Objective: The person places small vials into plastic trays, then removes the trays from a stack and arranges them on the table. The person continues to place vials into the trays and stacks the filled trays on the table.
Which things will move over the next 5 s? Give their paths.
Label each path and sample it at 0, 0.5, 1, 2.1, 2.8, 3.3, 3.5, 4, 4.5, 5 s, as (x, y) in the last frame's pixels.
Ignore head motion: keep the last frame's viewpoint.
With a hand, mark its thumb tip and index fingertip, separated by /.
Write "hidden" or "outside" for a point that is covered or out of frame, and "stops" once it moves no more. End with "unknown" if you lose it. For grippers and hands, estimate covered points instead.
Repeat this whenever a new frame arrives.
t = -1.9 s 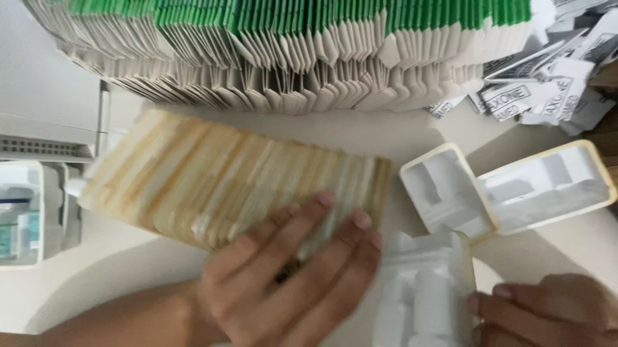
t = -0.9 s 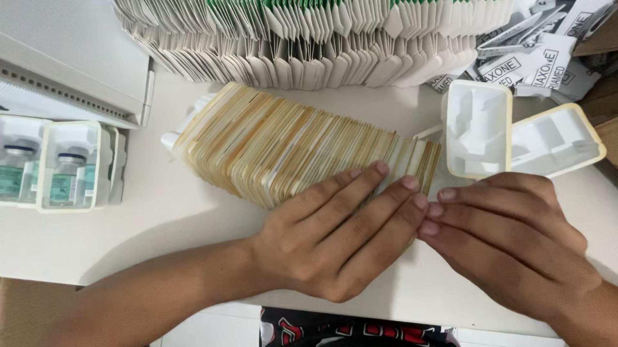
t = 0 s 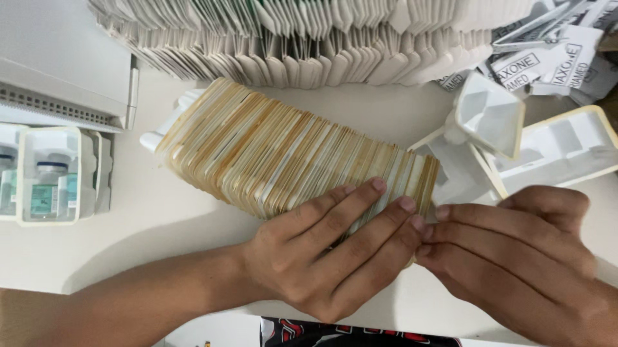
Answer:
stack of nested plastic trays: (297, 159) (286, 152) (298, 159) (313, 164) (324, 162) (277, 153) (286, 152) (284, 160) (305, 170) (296, 158)
white plastic tray: hidden hidden hidden hidden hidden (462, 273) (578, 142) (518, 146) stops
left hand: (402, 240)/(406, 216) (396, 226)/(403, 211) (398, 220)/(408, 219) (395, 264)/(423, 242) (396, 263)/(410, 248) (389, 201)/(415, 181) (384, 217)/(400, 200) (394, 218)/(402, 202) (414, 249)/(426, 221) (420, 257)/(426, 216)
right hand: (424, 249)/(424, 247) (439, 242)/(438, 230) (435, 234)/(433, 227) (453, 275)/(443, 243) (466, 276)/(450, 254) (522, 207)/(524, 185) (564, 139)/(575, 121) (554, 129)/(588, 112) (397, 288)/(420, 250) (411, 262)/(413, 242)

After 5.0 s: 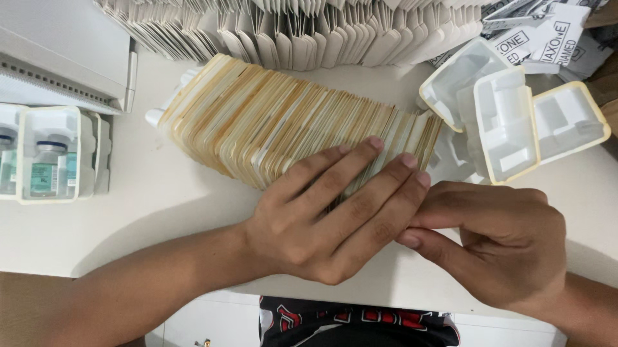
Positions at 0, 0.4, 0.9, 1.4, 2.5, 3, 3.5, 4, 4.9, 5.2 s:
stack of nested plastic trays: (295, 130) (290, 141) (290, 148) (270, 139) (273, 122) (301, 138) (294, 150) (298, 148) (286, 144) (292, 149)
white plastic tray: hidden hidden hidden (532, 153) (570, 121) (552, 137) stops
left hand: (413, 215)/(418, 176) (410, 201)/(417, 171) (398, 201)/(401, 169) (376, 160)/(387, 159) (371, 183)/(400, 138) (413, 204)/(416, 167) (393, 210)/(417, 183) (392, 222)/(407, 201) (385, 193)/(402, 175) (402, 211)/(409, 183)
right hand: (405, 230)/(406, 212) (406, 216)/(416, 201) (409, 220)/(423, 203) (495, 185)/(494, 177) (567, 97)/(592, 89) (405, 215)/(422, 203) (415, 225)/(423, 198) (415, 216)/(426, 219) (495, 164)/(544, 123) (414, 223)/(424, 202)

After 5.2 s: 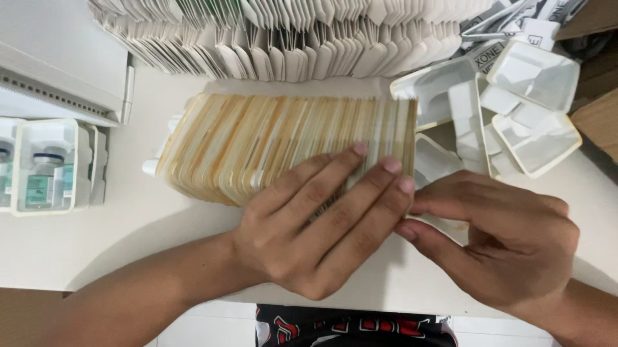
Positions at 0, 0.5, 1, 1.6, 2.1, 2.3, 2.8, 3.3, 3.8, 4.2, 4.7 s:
stack of nested plastic trays: (287, 152) (294, 159) (295, 175) (253, 170) outside hidden hidden hidden hidden hidden hidden
white plastic tray with yellow rim: (436, 164) (436, 164) (436, 164) (436, 164) (436, 164) (436, 164) (436, 164) (428, 192) (386, 231) (379, 233) (329, 162)
white plastic tray with chipped rim: hidden hidden hidden (475, 196) (384, 209) (347, 214) (381, 143) (341, 102) (336, 133) (326, 144) (270, 145)
left hand: (391, 207)/(396, 180) (396, 221)/(405, 195) (400, 233)/(418, 217) (306, 245)/(347, 214) outside unknown
right hand: (404, 221)/(412, 200) (413, 238)/(406, 230) (404, 227)/(413, 229) (431, 239)/(443, 241) (385, 271)/(371, 252) (368, 271)/(346, 251) (376, 220)/(354, 202) (474, 256)/(458, 232) (457, 252)/(436, 227) (361, 292)/(367, 241) (334, 212)/(330, 168)

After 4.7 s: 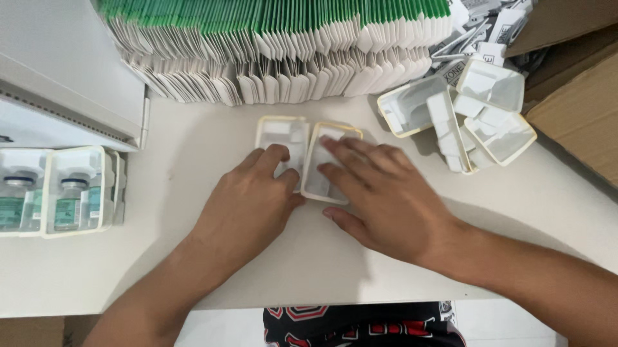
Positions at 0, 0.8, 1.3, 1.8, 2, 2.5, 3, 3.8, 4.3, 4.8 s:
white plastic tray with yellow rim: (331, 162) (325, 162) (320, 159) (319, 157) (322, 156) (322, 142) (329, 150) stops
white plastic tray: (410, 106) (378, 181) (389, 176) (378, 159) (377, 154) (376, 141) (374, 148) stops
white plastic tray: (450, 132) (450, 132) (450, 132) (450, 132) (450, 132) (450, 132) (454, 121) (460, 103) (429, 136) (429, 136)
white plastic tray: (500, 135) (500, 135) (500, 135) (500, 135) (500, 135) (500, 135) hidden hidden (481, 168) (363, 270)
white plastic tray: (490, 89) (490, 89) (490, 89) (490, 89) (490, 89) (490, 89) (490, 89) (500, 156) (614, 176) (459, 238)
white plastic tray with chipped rim: (281, 149) (269, 149) (267, 149) (267, 148) (267, 152) (270, 145) (278, 144) (279, 161) stops
left hand: (300, 202)/(291, 184) (313, 207)/(307, 182) (307, 202)/(300, 189) (310, 200)/(305, 172) (311, 199)/(310, 153) (319, 180)/(316, 141) (340, 193)/(318, 128) (441, 115)/(453, 84) (459, 193)/(481, 175) (304, 274)/(339, 261)
right hand: (341, 202)/(335, 164) (417, 211)/(399, 180) (398, 217)/(382, 184) (375, 206)/(374, 154) (360, 208)/(375, 147) (372, 189)/(367, 149) (409, 173)/(420, 145) (517, 219)/(523, 210) (589, 236)/(603, 236) (483, 296)/(483, 281)

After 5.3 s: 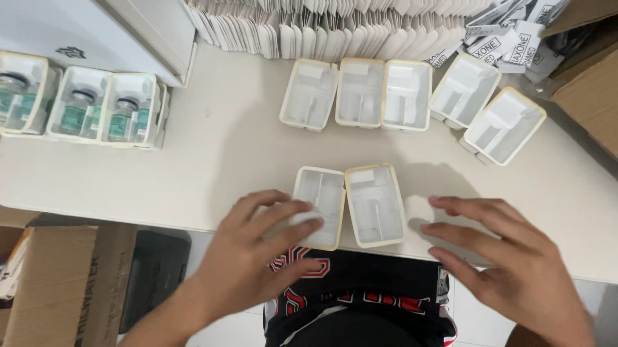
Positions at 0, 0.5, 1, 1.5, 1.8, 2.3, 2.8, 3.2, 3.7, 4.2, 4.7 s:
white plastic tray: (318, 207) (308, 200) (308, 200) (303, 192) (303, 192) (298, 188) (307, 186) (310, 192) (314, 202) (304, 191) (298, 168)
white plastic tray: (375, 204) (367, 197) (364, 204) (361, 204) (361, 204) (354, 206) (350, 219) (378, 214) (406, 217) (412, 214) (364, 185)
left hand: (314, 263)/(319, 221) (317, 247)/(312, 216) (312, 240)/(301, 222) (310, 239)/(304, 224) (314, 244)/(293, 213) (348, 262)/(316, 214) (326, 228)/(316, 212) (316, 228)/(298, 207) (285, 198)/(269, 173) (326, 230)/(316, 207) (310, 212)/(306, 193)
right hand: (431, 261)/(422, 229) (387, 247)/(382, 221) (399, 224)/(377, 209) (408, 221)/(392, 204) (413, 222)/(394, 204) (382, 228)/(375, 213) (405, 205)/(403, 182) (416, 197)/(417, 177) (430, 180)/(429, 160) (386, 260)/(396, 198) (345, 232)/(349, 176)

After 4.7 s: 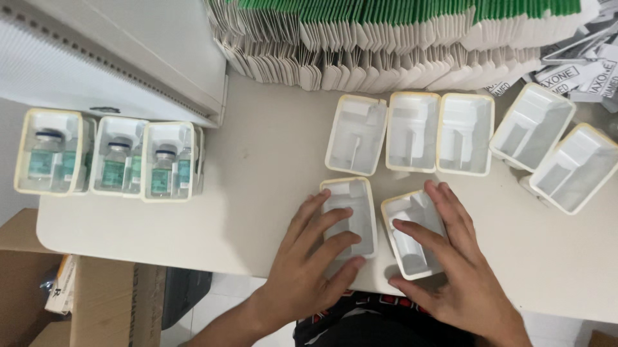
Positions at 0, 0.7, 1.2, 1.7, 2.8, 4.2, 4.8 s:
white plastic tray with yellow rim: (575, 169) (575, 169) (575, 169) (575, 169) (476, 245) (491, 251) (491, 251)
white plastic tray: (532, 126) (532, 126) (532, 126) (532, 126) (532, 126) (544, 139) (528, 145)
white plastic tray: (348, 218) (354, 200) (356, 207) (371, 243) (398, 250) (425, 280) (425, 280)
white plastic tray: (415, 234) (410, 204) (406, 213) (421, 235) (457, 259) stops
left hand: (357, 260)/(354, 242) (369, 267)/(349, 234) (366, 261)/(348, 219) (369, 268)/(347, 223) (395, 278)/(389, 254) (386, 185)/(406, 155) (402, 175)/(425, 147)
right hand: (392, 279)/(400, 225) (389, 271)/(402, 238) (387, 268)/(398, 246) (409, 276)/(415, 251) (493, 295)/(494, 279) (531, 188)/(540, 158) (552, 196)/(552, 176)

